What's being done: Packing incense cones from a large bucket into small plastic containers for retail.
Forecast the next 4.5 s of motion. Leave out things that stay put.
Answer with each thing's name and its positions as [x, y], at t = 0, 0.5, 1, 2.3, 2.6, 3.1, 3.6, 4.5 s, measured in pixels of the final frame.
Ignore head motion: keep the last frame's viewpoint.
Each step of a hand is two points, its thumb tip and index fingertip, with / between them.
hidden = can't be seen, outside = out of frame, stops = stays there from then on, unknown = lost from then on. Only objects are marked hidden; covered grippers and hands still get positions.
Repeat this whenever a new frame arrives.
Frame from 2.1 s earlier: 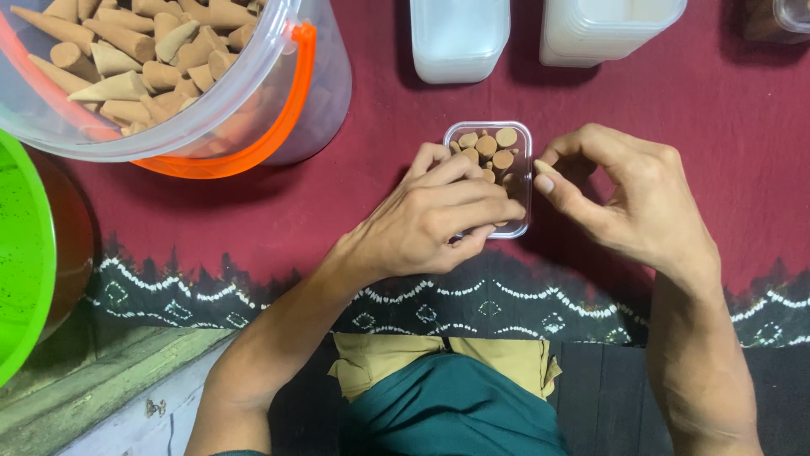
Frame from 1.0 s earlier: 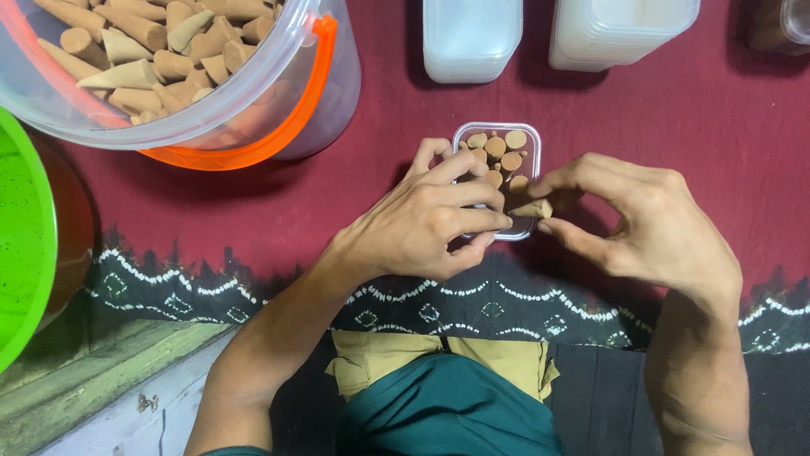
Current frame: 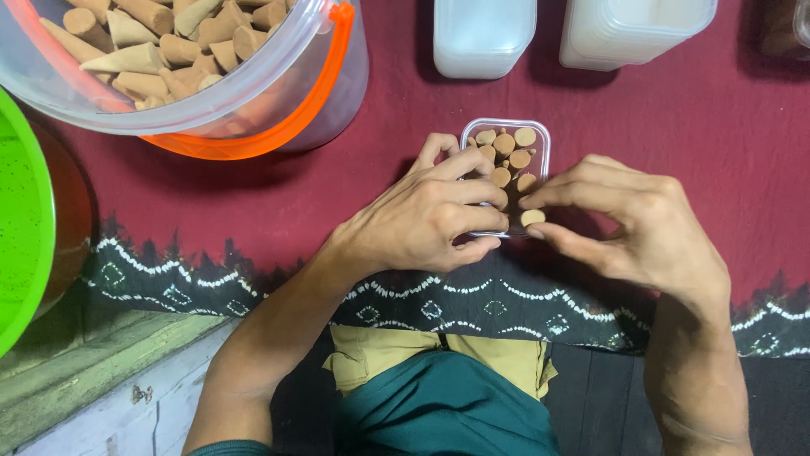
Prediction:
pale tan incense cone: [533, 219] [562, 199] [527, 216] [524, 222] hidden hidden hidden hidden
left hand: [504, 233]/[502, 226] [503, 237]/[504, 224] [502, 237]/[497, 225] [502, 237]/[498, 225] [503, 236]/[503, 222] [502, 239]/[505, 221] [483, 174]/[486, 171] [55, 222]/[109, 193]
right hand: [532, 234]/[527, 207] [563, 198]/[550, 183] [532, 233]/[534, 214] [534, 237]/[521, 215] [524, 228]/[526, 208] [524, 225]/[523, 204] [531, 213]/[535, 199] [524, 197]/[520, 186]

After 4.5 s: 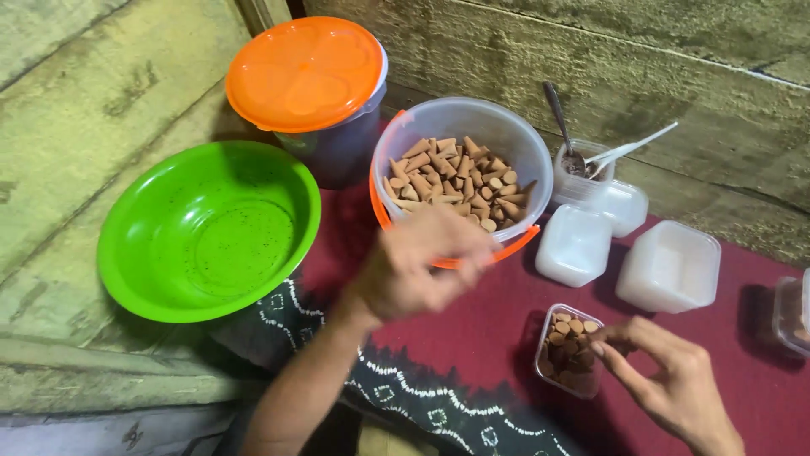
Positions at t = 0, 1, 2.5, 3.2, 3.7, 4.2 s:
left hand: [482, 259]/[491, 257] [424, 193]/[431, 188] [428, 194]/[441, 176] [419, 190]/[439, 186] [421, 190]/[434, 187] [492, 247]/[506, 240]
right hand: [597, 353]/[594, 346] [456, 202]/[454, 199] [458, 192]/[458, 181] [459, 187]/[451, 177] [469, 156]/[467, 147] unknown

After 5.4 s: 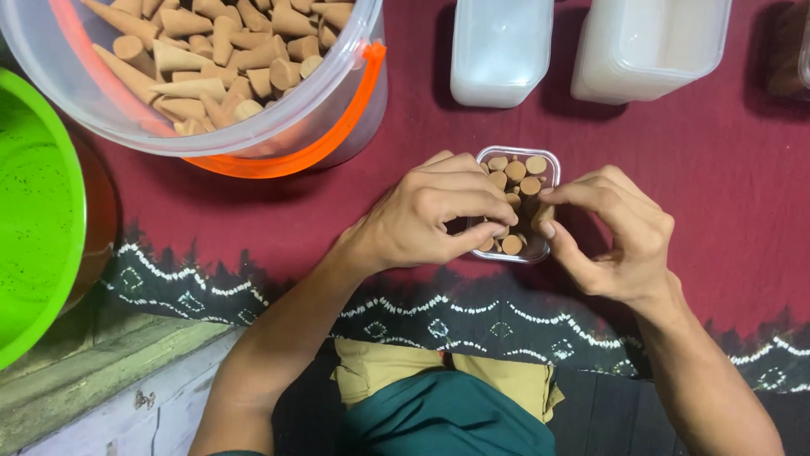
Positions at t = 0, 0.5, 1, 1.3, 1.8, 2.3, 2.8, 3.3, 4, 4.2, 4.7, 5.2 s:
brown incense cone: hidden hidden hidden hidden [519, 200] [515, 216] [505, 226] hidden hidden hidden hidden hidden
tan incense cone: [544, 219] [547, 212] [541, 214] [545, 214] [550, 223] [577, 218] [564, 218] [539, 210] [533, 213] [558, 217] [525, 226] [517, 227]
left hand: [506, 221]/[512, 220] [506, 222]/[513, 220] [505, 222]/[511, 223] [508, 217]/[509, 221] [496, 203]/[495, 194] [507, 221]/[525, 211] [512, 236]/[517, 224] [499, 230]/[505, 231] [496, 228]/[485, 228] [499, 230]/[494, 230] stops
right hand: [546, 211]/[551, 194] [548, 206]/[552, 190] [541, 207]/[546, 193] [545, 206]/[549, 193] [551, 217]/[546, 203] [578, 209]/[569, 193] [568, 211]/[557, 198] [560, 224]/[544, 213] [548, 224]/[554, 216] [567, 220]/[555, 198] [525, 234]/[529, 222] [522, 241]/[525, 226]

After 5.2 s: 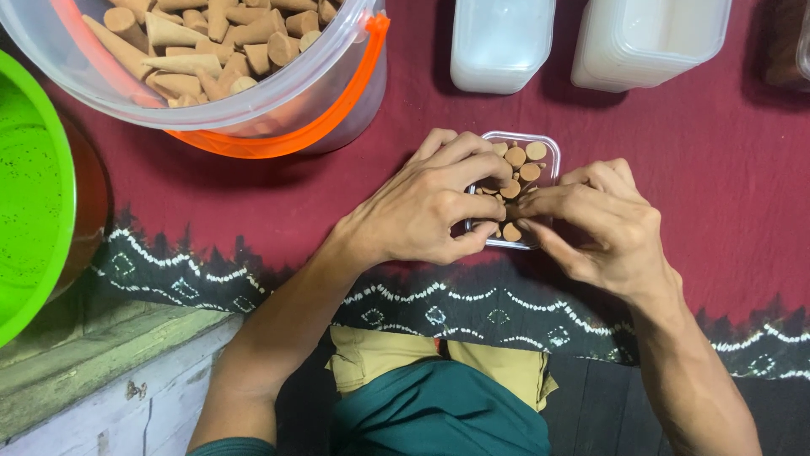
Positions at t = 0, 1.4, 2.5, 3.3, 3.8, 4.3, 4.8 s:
left hand: [498, 218]/[497, 218] [509, 259]/[510, 226] [495, 199]/[509, 196] [479, 275]/[522, 156] [491, 269]/[538, 153] [505, 265]/[518, 212] [509, 268]/[515, 226]
right hand: [523, 225]/[526, 210] [527, 218]/[529, 212] [526, 218]/[529, 207] [541, 223]/[545, 178] [547, 236]/[527, 222] [560, 225]/[531, 216] [554, 218]/[536, 205]

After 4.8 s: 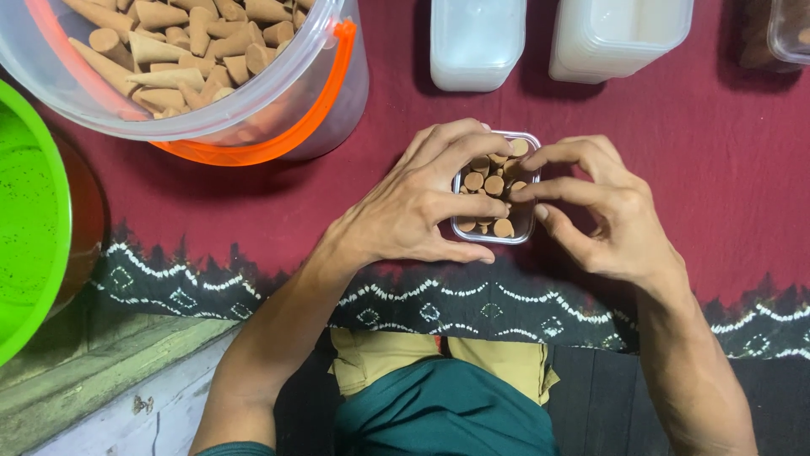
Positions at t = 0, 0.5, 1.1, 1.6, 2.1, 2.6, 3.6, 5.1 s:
right hand: [537, 209]/[519, 197] [537, 213]/[531, 201] [521, 214]/[539, 193] [517, 205]/[538, 197] [514, 212]/[529, 199] [517, 211]/[532, 199] [508, 219]/[513, 198] [504, 215]/[512, 196]

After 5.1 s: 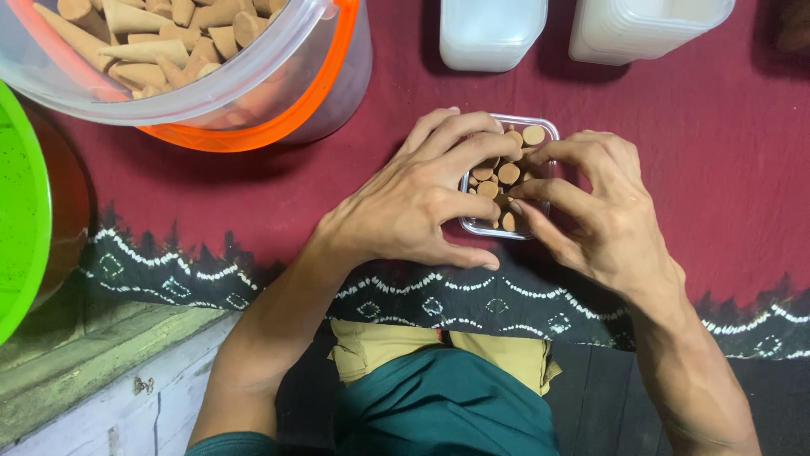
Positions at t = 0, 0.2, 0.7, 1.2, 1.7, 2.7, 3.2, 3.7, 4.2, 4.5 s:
left hand: [502, 265]/[498, 223] [505, 271]/[507, 230] [502, 262]/[491, 213] [503, 264]/[496, 220] [501, 259]/[489, 214] [503, 264]/[501, 221] [505, 256]/[487, 210] [504, 252]/[487, 204] [499, 252]/[490, 201] [499, 253]/[492, 199]
right hand: [517, 209]/[526, 189] [518, 208]/[528, 189] [518, 207]/[527, 188] [514, 208]/[520, 187] [516, 202]/[520, 185] [542, 197]/[551, 155] [527, 190]/[542, 153] [533, 209]/[546, 188] [527, 201]/[541, 191] [526, 203]/[538, 192]

